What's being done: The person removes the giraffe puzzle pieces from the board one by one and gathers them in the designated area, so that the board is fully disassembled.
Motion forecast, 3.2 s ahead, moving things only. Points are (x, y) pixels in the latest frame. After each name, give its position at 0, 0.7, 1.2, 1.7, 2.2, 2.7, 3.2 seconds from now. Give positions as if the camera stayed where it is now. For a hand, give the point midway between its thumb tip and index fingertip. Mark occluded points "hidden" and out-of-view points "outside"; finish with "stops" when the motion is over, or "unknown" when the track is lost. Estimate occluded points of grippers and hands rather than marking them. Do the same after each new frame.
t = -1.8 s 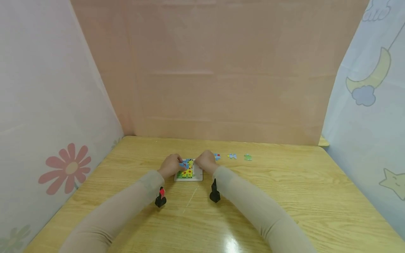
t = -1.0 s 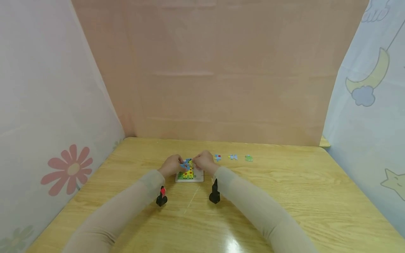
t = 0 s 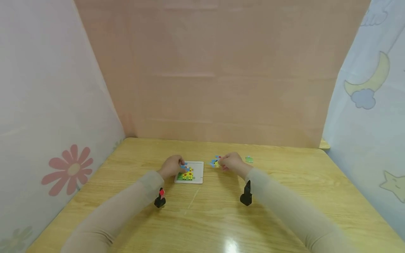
blue and yellow giraffe head puzzle piece: (215, 164) (239, 167) (250, 171) stops
right hand: (222, 164) (248, 169) (259, 172) (262, 174) (260, 172) (256, 164) (243, 160)

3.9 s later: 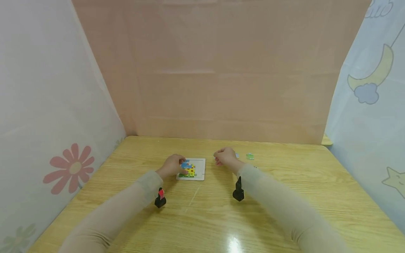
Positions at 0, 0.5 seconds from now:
right hand: (217, 156) (199, 163)

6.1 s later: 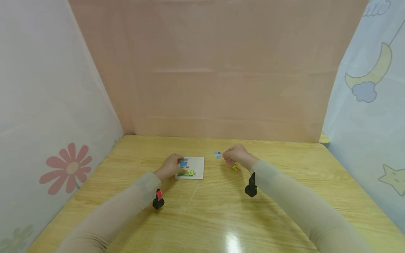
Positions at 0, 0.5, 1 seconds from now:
right hand: (227, 157) (215, 157) (200, 164)

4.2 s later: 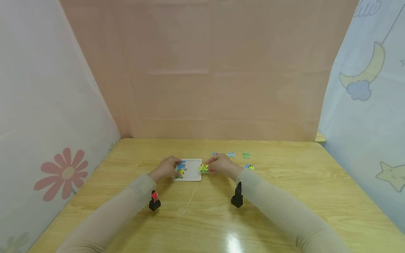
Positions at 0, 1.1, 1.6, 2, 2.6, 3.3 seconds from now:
yellow and green giraffe legs puzzle piece: (204, 169) (215, 166) (215, 166) (215, 167) (215, 168) hidden
right hand: (210, 168) (221, 167) (222, 166) (222, 166) (211, 160) (191, 166)

